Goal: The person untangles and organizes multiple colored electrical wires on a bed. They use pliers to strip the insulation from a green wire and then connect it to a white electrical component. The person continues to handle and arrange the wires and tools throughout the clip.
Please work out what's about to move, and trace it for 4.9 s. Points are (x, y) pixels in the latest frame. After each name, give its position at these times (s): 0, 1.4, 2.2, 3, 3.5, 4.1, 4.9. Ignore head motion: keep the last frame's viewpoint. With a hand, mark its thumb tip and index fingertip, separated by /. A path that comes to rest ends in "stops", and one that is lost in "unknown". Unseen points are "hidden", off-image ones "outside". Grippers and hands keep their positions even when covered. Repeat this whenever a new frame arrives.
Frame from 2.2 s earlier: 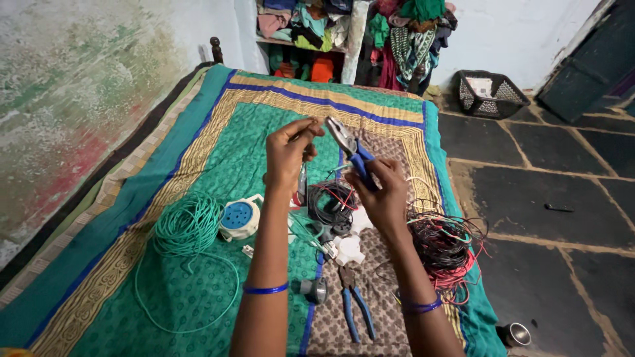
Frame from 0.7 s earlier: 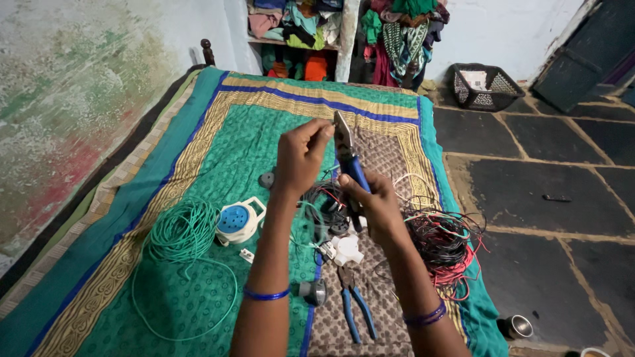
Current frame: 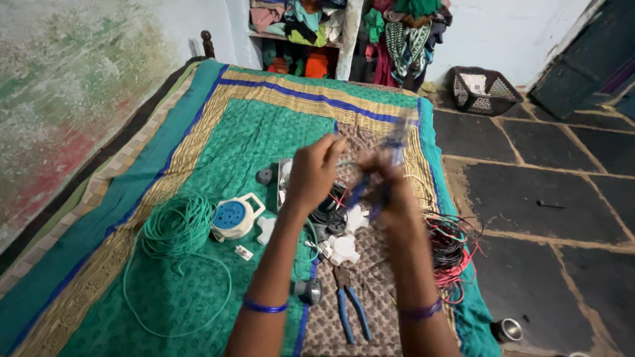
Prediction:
pliers with dark blue handles: (385, 164) (367, 163) (355, 163) (345, 186) (375, 160) stops
short green wire: (312, 220) (305, 209) (287, 151) (283, 142) (281, 143) (289, 144) (295, 145)
left hand: (339, 143)/(340, 143) (329, 139)/(328, 124) (319, 123)/(328, 115) (275, 109)/(287, 112) (313, 115)/(319, 124) (325, 119)/(328, 132) (332, 122)/(328, 138)
right hand: (382, 159)/(377, 163) (359, 182)/(371, 168) (344, 183)/(350, 184) (343, 202)/(354, 196) (369, 175)/(382, 167) (372, 176)/(383, 171) (378, 177)/(388, 170)

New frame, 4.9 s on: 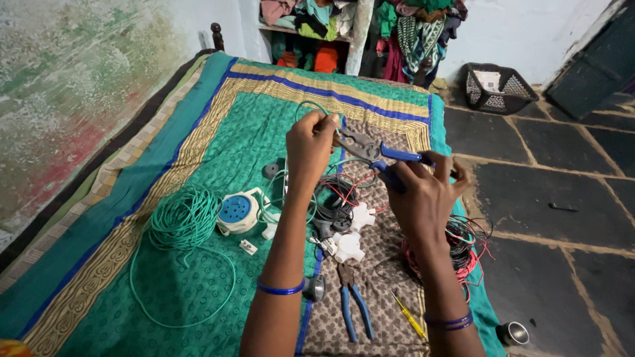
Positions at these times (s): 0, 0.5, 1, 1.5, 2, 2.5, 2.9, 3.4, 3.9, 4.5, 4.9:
pliers with dark blue handles: (382, 158) (383, 159) (379, 159) (369, 164) (343, 179) (332, 199) (375, 156) (385, 154) (385, 156) (383, 158) (379, 158)
short green wire: (298, 139) (299, 139) (300, 138) (300, 127) (298, 127) (274, 126) (274, 128) (288, 135) (294, 132) (299, 133) (302, 127)
left hand: (336, 116)/(332, 132) (333, 116)/(335, 131) (331, 112)/(335, 126) (328, 104)/(336, 118) (314, 106)/(324, 114) (273, 96)/(283, 102) (305, 101)/(311, 107) (327, 105)/(334, 110) (332, 109)/(339, 118) stops
right hand: (382, 173)/(393, 166) (378, 171)/(391, 165) (377, 170)/(389, 167) (362, 186)/(373, 176) (363, 180)/(356, 202) (334, 214)/(336, 228) (365, 177)/(379, 164) (378, 174)/(389, 165) (382, 175)/(392, 164) (379, 176)/(392, 167) (375, 182)/(388, 172)

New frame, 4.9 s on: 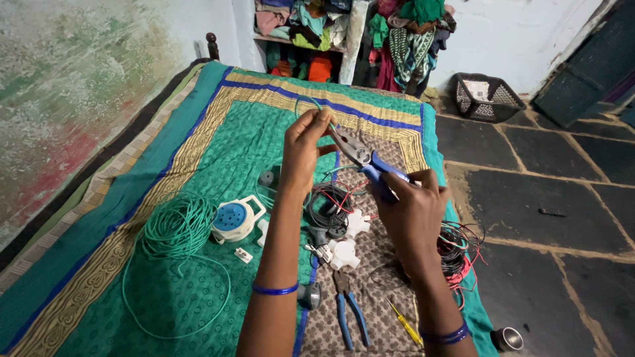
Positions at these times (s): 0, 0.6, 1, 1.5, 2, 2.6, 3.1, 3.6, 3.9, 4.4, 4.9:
pliers with dark blue handles: (372, 165) (349, 190) (372, 163) (380, 161) (377, 163) (343, 180) (346, 176) (343, 189) (336, 188) (360, 167) (364, 167)
short green wire: (297, 134) (290, 138) (278, 126) (301, 140) (303, 136) (307, 147) (311, 149) (311, 159) (278, 149) (291, 150) (298, 150)
left hand: (325, 113)/(334, 125) (293, 103)/(296, 100) (304, 96)/(315, 105) (330, 110)/(339, 119) (327, 109)/(337, 119) (312, 109)/(324, 121) (323, 114)/(335, 128) (312, 114)/(321, 126) (281, 112)/(291, 117) (314, 119)/(325, 126) (319, 120)/(332, 127)
right hand: (368, 188)/(382, 178) (351, 208)/(349, 221) (358, 192)/(373, 177) (370, 185)/(384, 175) (374, 186)/(385, 171) (348, 199)/(345, 207) (342, 201)/(344, 211) (334, 212)/(339, 218) (325, 218)/(337, 211) (350, 198)/(364, 182) (358, 193)/(370, 182)

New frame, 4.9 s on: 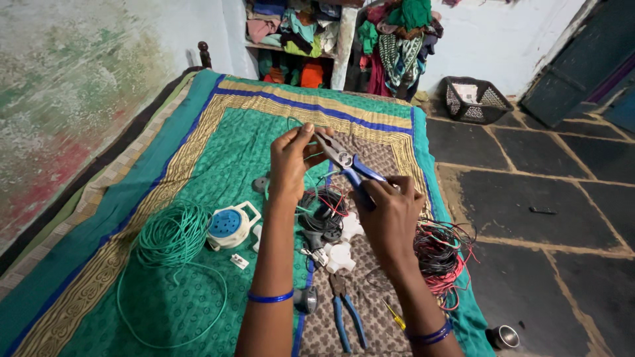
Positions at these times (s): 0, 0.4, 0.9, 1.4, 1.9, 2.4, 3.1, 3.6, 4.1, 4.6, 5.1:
pliers with dark blue handles: (354, 169) (354, 169) (336, 182) (330, 190) (326, 202) (353, 165) (352, 165) (352, 164) (353, 164) (348, 169) (332, 180)
short green wire: (289, 154) (287, 154) (293, 147) (299, 150) (299, 163) (265, 142) (277, 149) (275, 151) (281, 152) (281, 146) (293, 148)
left hand: (309, 124)/(322, 131) (308, 122)/(322, 131) (300, 120)/(316, 126) (307, 119)/(321, 129) (301, 119)/(314, 130) (293, 111)/(305, 116) (312, 115)/(320, 118) (306, 117)/(316, 121) (309, 116)/(321, 121) (307, 115)/(322, 124) (298, 119)/(312, 123)
right hand: (349, 194)/(361, 183) (349, 196)/(360, 183) (347, 198)/(339, 209) (337, 203)/(333, 224) (327, 213)/(324, 232) (334, 198)/(357, 192) (343, 196)/(359, 189) (346, 196)/(359, 182) (345, 197)/(359, 182) (341, 200)/(357, 187) (348, 195)/(344, 212)

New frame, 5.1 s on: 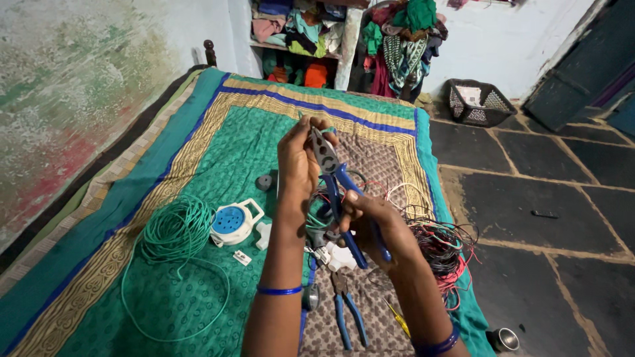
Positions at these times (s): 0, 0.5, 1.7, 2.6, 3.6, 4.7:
pliers with dark blue handles: (336, 178) (333, 189) (368, 259) (365, 267) stops
short green wire: (298, 147) (297, 150) (319, 215) (315, 238) (293, 230) (292, 224)
left hand: (303, 117)/(317, 122) (307, 120)/(320, 127) (323, 149)/(328, 160) (331, 156)/(319, 160) (331, 170)/(331, 169) (325, 166)/(328, 160)
right hand: (352, 193)/(348, 210) (339, 208)/(337, 220) (361, 260)/(371, 263) (351, 171)/(342, 171) (338, 172)/(337, 164) (335, 175)/(336, 163)

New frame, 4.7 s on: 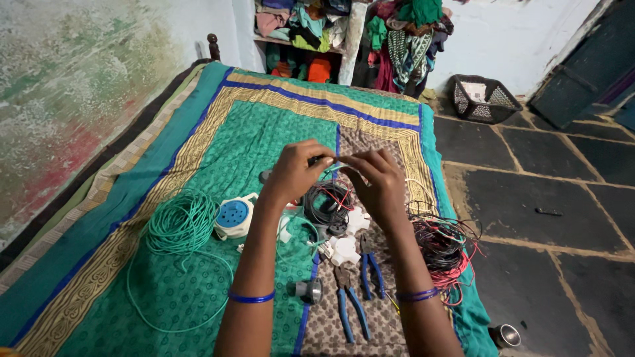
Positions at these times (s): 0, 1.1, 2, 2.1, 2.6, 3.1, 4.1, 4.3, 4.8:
short green wire: (298, 218) (293, 220) (291, 220) (291, 221) (295, 231) (301, 227) (296, 158) (277, 148) (256, 168)
left hand: (331, 161)/(334, 155) (321, 169)/(322, 163) (323, 183)/(323, 179) (321, 183)/(320, 182) (330, 186)/(330, 181) (335, 178)/(331, 173) (281, 127)/(282, 125) (249, 102)/(256, 102) (262, 128)/(269, 124)
right hand: (341, 170)/(343, 158) (329, 173)/(327, 165) (328, 184)/(334, 187) (327, 186)/(333, 184) (339, 182)/(336, 187) (346, 173)/(341, 175) (365, 216)/(370, 215) (349, 276)/(365, 262) (341, 272)/(360, 265)

